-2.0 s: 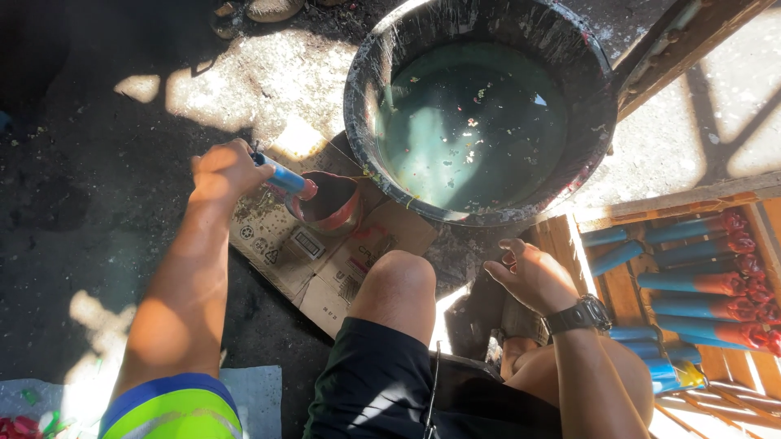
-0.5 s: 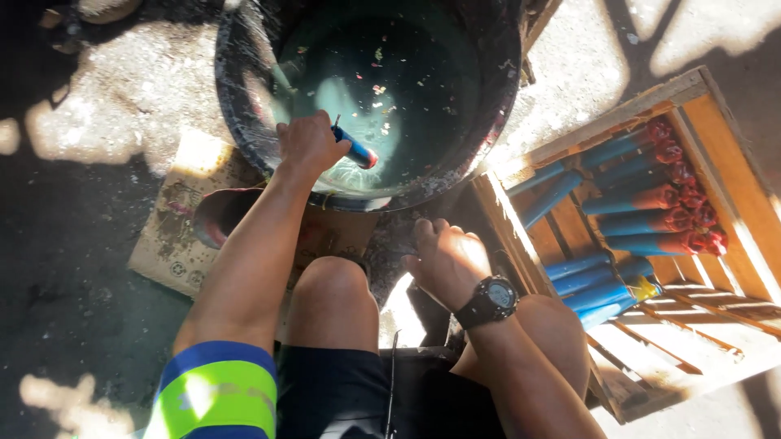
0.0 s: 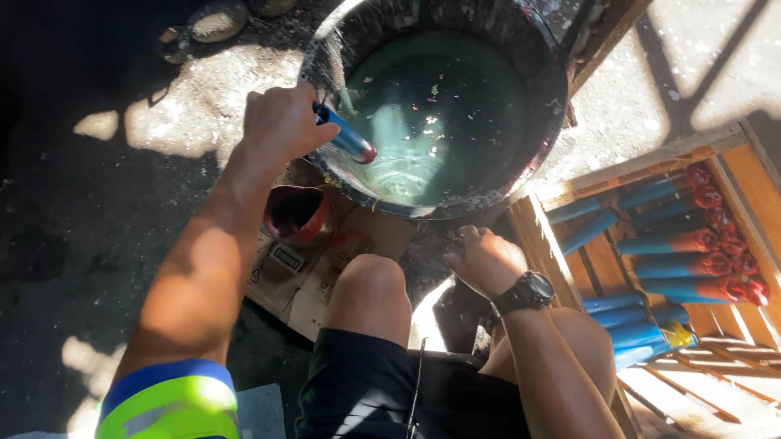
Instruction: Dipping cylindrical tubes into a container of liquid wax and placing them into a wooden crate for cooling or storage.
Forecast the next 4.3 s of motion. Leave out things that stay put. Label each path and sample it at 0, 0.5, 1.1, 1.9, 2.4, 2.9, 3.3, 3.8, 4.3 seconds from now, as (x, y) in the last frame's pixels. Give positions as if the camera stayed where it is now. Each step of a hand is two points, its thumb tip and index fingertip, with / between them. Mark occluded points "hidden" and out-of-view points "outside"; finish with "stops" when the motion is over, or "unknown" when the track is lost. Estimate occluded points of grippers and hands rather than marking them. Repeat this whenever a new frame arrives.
blue candle with red wax tip: (345, 135) (266, 192) (277, 205) (229, 204) (221, 202) (226, 187) (354, 148) (412, 169) (415, 144)
left hand: (334, 125)/(312, 104) (254, 185)/(235, 176) (280, 204)/(258, 201) (208, 200)/(189, 191) (194, 194)/(174, 185) (203, 180)/(179, 168) (344, 145)/(322, 132) (409, 166)/(393, 153) (405, 136)/(382, 124)

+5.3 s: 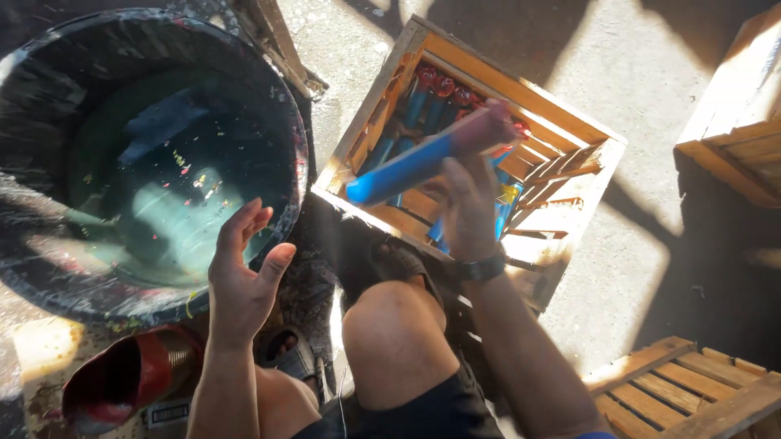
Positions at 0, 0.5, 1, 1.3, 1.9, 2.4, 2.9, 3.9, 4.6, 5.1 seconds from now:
blue candle with red wax tip: (427, 159) (471, 158) (443, 136) (435, 130) (435, 130) (434, 125) stops
blue candle: (402, 155) (402, 155) (402, 155) (402, 155) (402, 155) (402, 155) (402, 155) (403, 156) (365, 135) (223, 263)
left hand: (288, 248)/(256, 206) (279, 211)/(259, 195) (284, 210)/(270, 193) (284, 209)/(271, 193) (288, 211)/(276, 193) (291, 214)/(279, 195) (293, 214)/(282, 194) (290, 210)/(281, 195) (316, 264)/(266, 215) (240, 334)/(148, 298)
right hand: (446, 161)/(447, 143) (464, 161)/(481, 147) (434, 138)/(449, 124) (428, 132)/(441, 119) (432, 130)/(439, 125) (434, 130)/(447, 115) (435, 136)/(455, 126) (395, 160)/(411, 154) (372, 154)/(346, 117) (244, 239)/(224, 241)

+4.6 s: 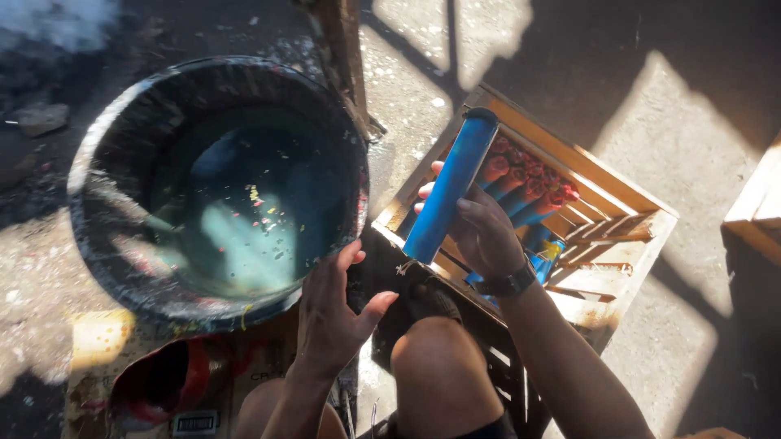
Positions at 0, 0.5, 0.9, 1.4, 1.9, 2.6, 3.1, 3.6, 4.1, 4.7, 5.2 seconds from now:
blue candle: (450, 187) (309, 302) (112, 417) (106, 417) (133, 395) outside outside outside (205, 284) (224, 272) (70, 366)
left hand: (389, 295)/(355, 246) (340, 350)/(273, 307) (139, 407)/(85, 409) (102, 416)/(73, 421) (135, 391)/(111, 399) outside outside outside (197, 285)/(173, 280) (218, 268)/(195, 270) (56, 362)/(13, 364)
right hand: (460, 204)/(433, 169) (337, 265)/(314, 264) (279, 361)/(292, 313) (302, 338)/(314, 297) (310, 331)/(321, 294) (305, 333)/(319, 294) (313, 331)/(323, 291) (310, 328)/(322, 287) (307, 319)/(318, 280) (300, 326)/(310, 288) (310, 324)/(318, 284)

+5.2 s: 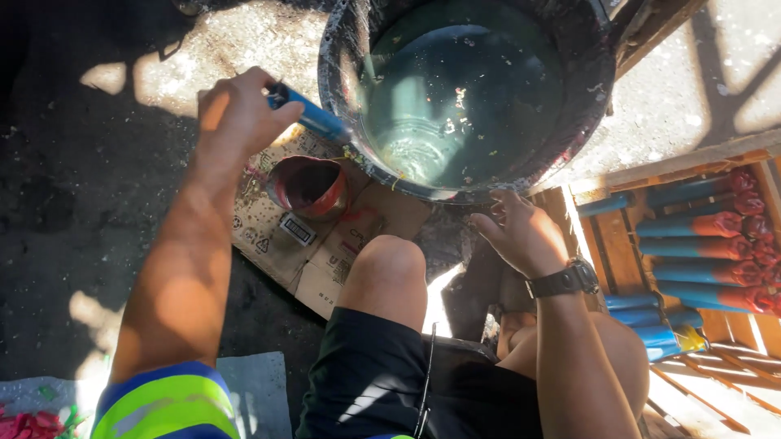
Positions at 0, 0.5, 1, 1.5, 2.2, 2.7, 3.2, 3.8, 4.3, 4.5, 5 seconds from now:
blue candle: (310, 116) (292, 173) (288, 176) (254, 175) (245, 169) (373, 126) (441, 143) (415, 125) (306, 127) (287, 157) (301, 171)
left hand: (305, 106)/(277, 88) (286, 170)/(267, 162) (282, 175)/(263, 170) (237, 169)/(217, 162) (226, 163)/(205, 151) (369, 122)/(345, 104) (441, 143)/(428, 128) (411, 117)/(391, 102) (297, 120)/(274, 106) (281, 152)/(262, 141) (302, 172)/(285, 165)
right hand: (474, 218)/(493, 194) (472, 218)/(491, 198) (467, 218)/(488, 199) (469, 221)/(490, 202) (473, 222)/(492, 201) (479, 213)/(497, 192) (488, 200)/(506, 179) (490, 207)/(510, 189) (490, 214)/(507, 193) (484, 215)/(505, 195) (478, 213)/(501, 196)

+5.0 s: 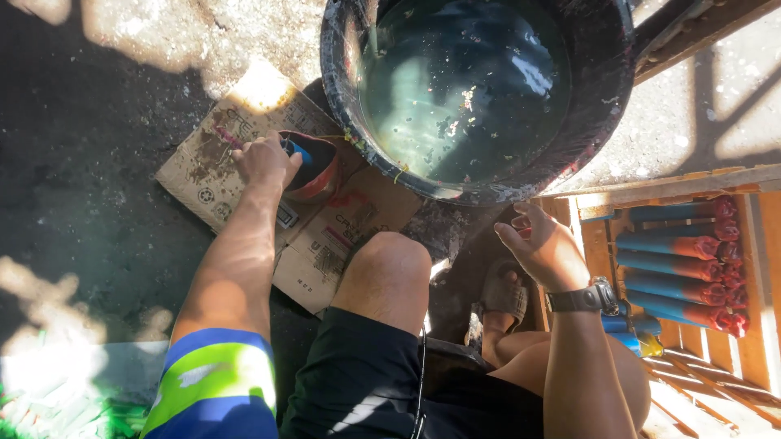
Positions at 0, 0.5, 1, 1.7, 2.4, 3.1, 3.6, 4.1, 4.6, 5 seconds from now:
blue candle: (295, 151) (270, 149) (255, 151) (252, 149) (252, 131) (446, 132) (439, 141) (428, 113) (331, 113) (281, 148)
left hand: (296, 153)/(277, 142) (258, 146)/(237, 134) (240, 146)/(218, 129) (236, 145)/(212, 130) (235, 122)/(204, 100) (444, 127)/(430, 106) (438, 141)/(427, 121) (429, 110)/(415, 73) (326, 111)/(299, 81) (273, 146)/(253, 126)
right hand: (497, 226)/(517, 208) (497, 226)/(518, 208) (505, 231)/(524, 211) (506, 227)/(524, 207) (508, 229)/(525, 207) (517, 217)/(534, 196) (520, 214)/(538, 193) (520, 220)/(532, 199) (518, 221)/(532, 201) (505, 221)/(525, 204)

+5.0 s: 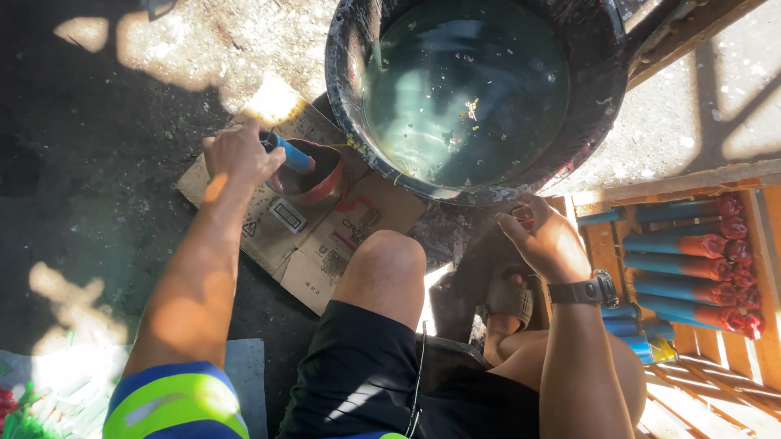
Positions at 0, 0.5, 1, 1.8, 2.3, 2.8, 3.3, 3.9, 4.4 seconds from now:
blue candle: (288, 154) (299, 158) (281, 157) (259, 150) (281, 124) (428, 132) (439, 144) (480, 125) (594, 173)
left hand: (280, 151)/(263, 134) (297, 161)/(282, 147) (269, 156)/(252, 141) (241, 147)/(221, 128) (270, 119)/(243, 96) (423, 127)/(411, 107) (435, 142)/(426, 125) (473, 130)/(463, 99) (540, 213)/(551, 197)
right hand: (497, 215)/(519, 200) (494, 217)/(517, 203) (491, 219)/(515, 204) (503, 221)/(522, 205) (506, 220)/(525, 201) (520, 208)/(539, 191) (536, 195)/(551, 181) (510, 205)/(519, 191) (597, 169)/(563, 170)

